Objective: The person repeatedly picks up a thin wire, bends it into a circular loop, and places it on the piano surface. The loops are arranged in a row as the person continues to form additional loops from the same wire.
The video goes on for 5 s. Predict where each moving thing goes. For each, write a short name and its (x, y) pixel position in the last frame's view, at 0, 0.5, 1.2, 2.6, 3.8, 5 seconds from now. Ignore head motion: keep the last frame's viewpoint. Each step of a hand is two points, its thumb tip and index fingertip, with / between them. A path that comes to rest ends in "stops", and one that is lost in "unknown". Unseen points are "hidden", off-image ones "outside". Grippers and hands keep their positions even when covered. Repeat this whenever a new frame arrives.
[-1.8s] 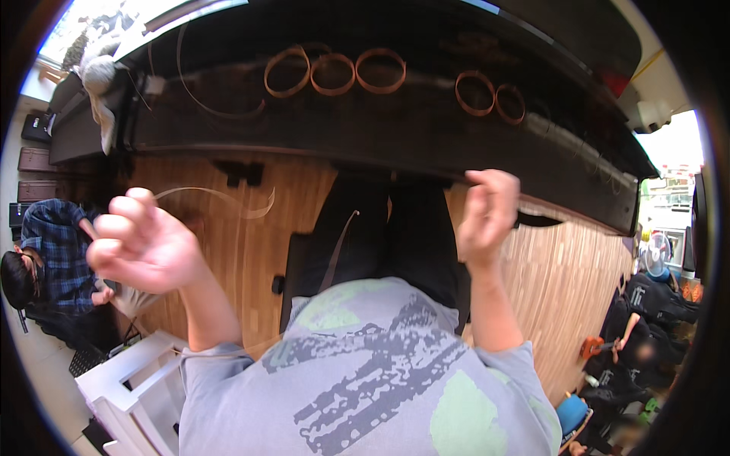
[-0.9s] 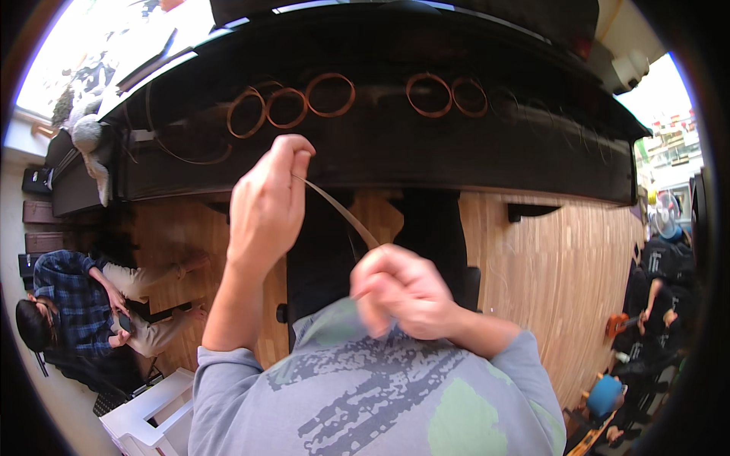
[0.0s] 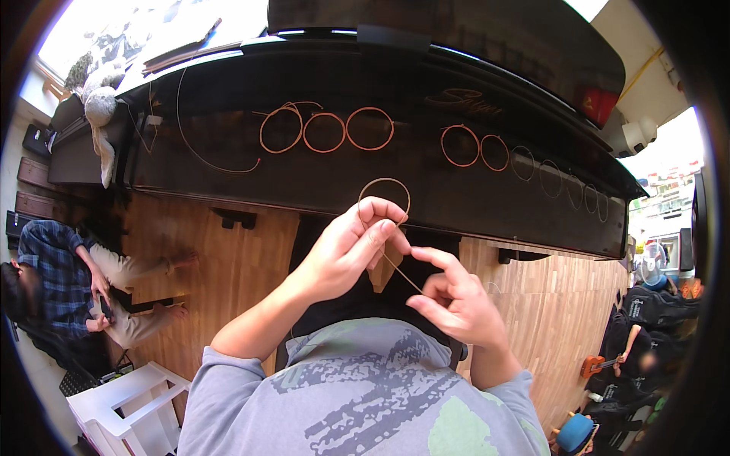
thin bronze wire string: (386, 207) (414, 253) (425, 269) (431, 215) (401, 259) (399, 250)
left hand: (388, 220)/(400, 218) (403, 245)/(410, 244) (399, 265)/(405, 259) (417, 233)/(417, 215) (387, 224)/(393, 217) (383, 221)/(382, 224)
right hand: (415, 298)/(415, 267) (490, 264)/(495, 251) (516, 132)/(502, 106) (490, 172)/(463, 155) (426, 261)/(403, 252) (415, 240)/(404, 244)

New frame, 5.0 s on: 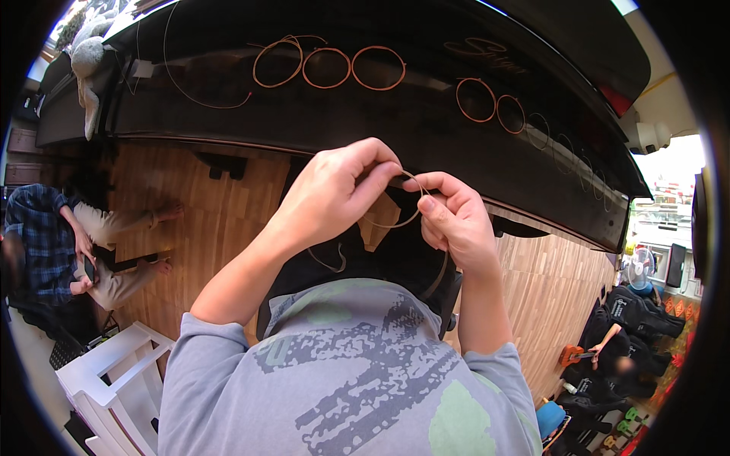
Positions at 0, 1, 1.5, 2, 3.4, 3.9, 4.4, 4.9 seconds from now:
thin bronze wire string: (405, 202) (387, 168) (338, 173) (376, 172) (368, 197) (373, 188) (383, 189) (373, 196)
left hand: (389, 166)/(387, 170) (397, 211)/(352, 120) (374, 188)/(353, 132) (356, 183)/(354, 135) (355, 221)/(312, 172) (342, 185)/(348, 142) (351, 202)/(371, 170) (362, 215)/(367, 197)
right hand: (425, 192)/(410, 196) (415, 180)/(398, 189) (356, 225)/(357, 219) (401, 194)/(394, 194) (417, 198)/(403, 217) (407, 197)/(393, 214) (413, 173)/(403, 192) (386, 190)/(385, 203)

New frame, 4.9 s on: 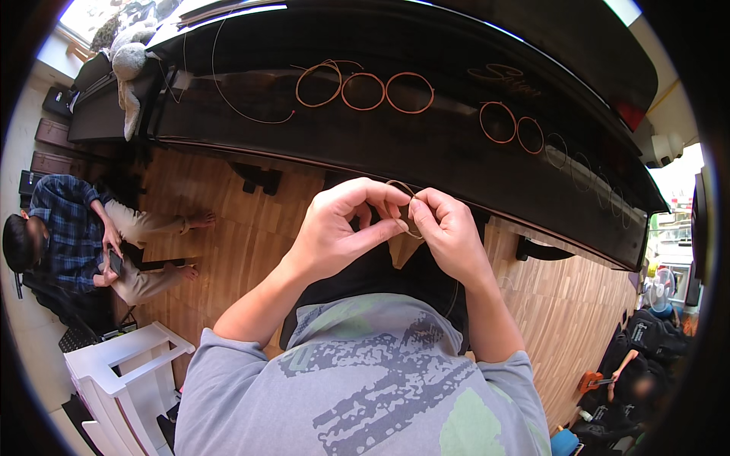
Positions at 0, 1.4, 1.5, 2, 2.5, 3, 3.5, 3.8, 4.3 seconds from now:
thin bronze wire string: (404, 207) (413, 206) (401, 187) (381, 181) (404, 206) (430, 224) (434, 235) (453, 221) (443, 226)
left hand: (394, 224)/(399, 207) (399, 166)/(434, 157) (374, 149)/(409, 144) (330, 119)/(372, 114) (359, 154)/(400, 164) (382, 211)/(428, 206) (418, 214)/(451, 188) (434, 212)/(441, 199) (438, 200)/(434, 202)
right hand: (416, 203)/(414, 216) (426, 188)/(436, 174) (420, 202)/(444, 176) (389, 244)/(392, 236) (420, 239)/(421, 201) (434, 230)/(460, 219) (439, 241)/(453, 220) (465, 208)/(485, 174) (454, 206)/(453, 208)

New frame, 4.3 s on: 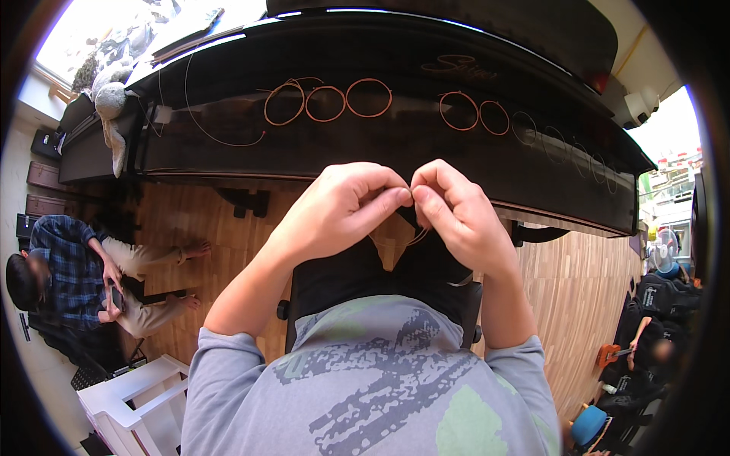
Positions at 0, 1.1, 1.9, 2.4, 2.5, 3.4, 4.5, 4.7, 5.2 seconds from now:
thin bronze wire string: (411, 217) (403, 183) (401, 176) (417, 153) (423, 148) (430, 147) (423, 156) (422, 156) (416, 158)
left hand: (401, 193)/(400, 196) (383, 160)/(397, 162) (378, 145)/(388, 166) (383, 145)/(398, 131) (376, 145)/(392, 129) (395, 161)/(392, 151) (372, 155)/(377, 142) (385, 166)/(390, 146) (386, 158)/(388, 145)
right hand: (418, 196)/(419, 199) (418, 157)/(422, 159) (415, 156)/(412, 162) (439, 122)/(430, 137) (446, 118)/(435, 132) (458, 123)/(449, 130) (446, 127)/(439, 138) (440, 127)/(436, 135) (432, 127)/(416, 145)

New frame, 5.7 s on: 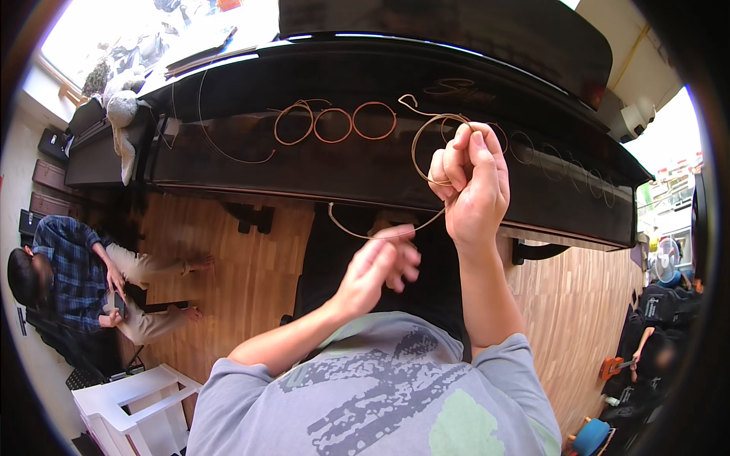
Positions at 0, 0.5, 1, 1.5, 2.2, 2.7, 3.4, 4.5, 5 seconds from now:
thin bronze wire string: (440, 149) (414, 169) (410, 178) (407, 182) (404, 183) (397, 188) (405, 198) (399, 207) (394, 210)
left hand: (392, 246)/(411, 237) (376, 158)/(380, 133) (395, 159)/(398, 144) (399, 164)/(400, 155) (392, 163)/(393, 151) (382, 166)/(373, 170) (383, 169)/(359, 194) (371, 221)/(356, 207) (374, 193)/(354, 205)
right hand: (479, 134)/(458, 145) (443, 153)/(427, 165) (430, 161)/(424, 161) (428, 167)/(426, 157) (431, 175)/(424, 153) (450, 175)/(437, 182) (433, 172)/(427, 192) (434, 175)/(422, 199) (425, 186)/(416, 190)

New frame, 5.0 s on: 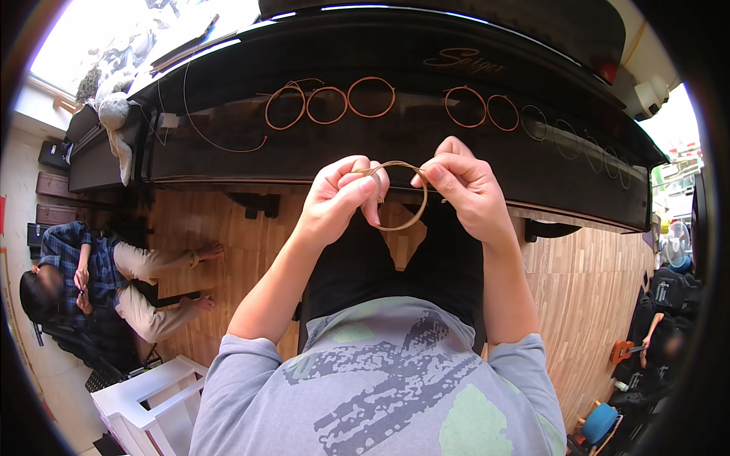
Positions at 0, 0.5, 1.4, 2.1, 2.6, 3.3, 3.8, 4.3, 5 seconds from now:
thin bronze wire string: (395, 196) (393, 177) (406, 181) (392, 169) (392, 170) (405, 173) stops
left hand: (371, 179)/(350, 193) (382, 149)/(368, 177) (414, 184)/(388, 195) (375, 144)/(364, 168) (368, 135)/(356, 160) (401, 154)/(382, 175) (392, 146)/(374, 171) (388, 146)/(369, 166) (380, 134)/(386, 159)
right hand: (429, 169)/(419, 173) (416, 169)/(412, 168) (418, 167)/(419, 163) (420, 159)/(415, 153) (430, 165)/(417, 155) (419, 168)/(416, 168) (429, 181)/(414, 167) (398, 186)/(401, 144) (400, 216)/(415, 195)

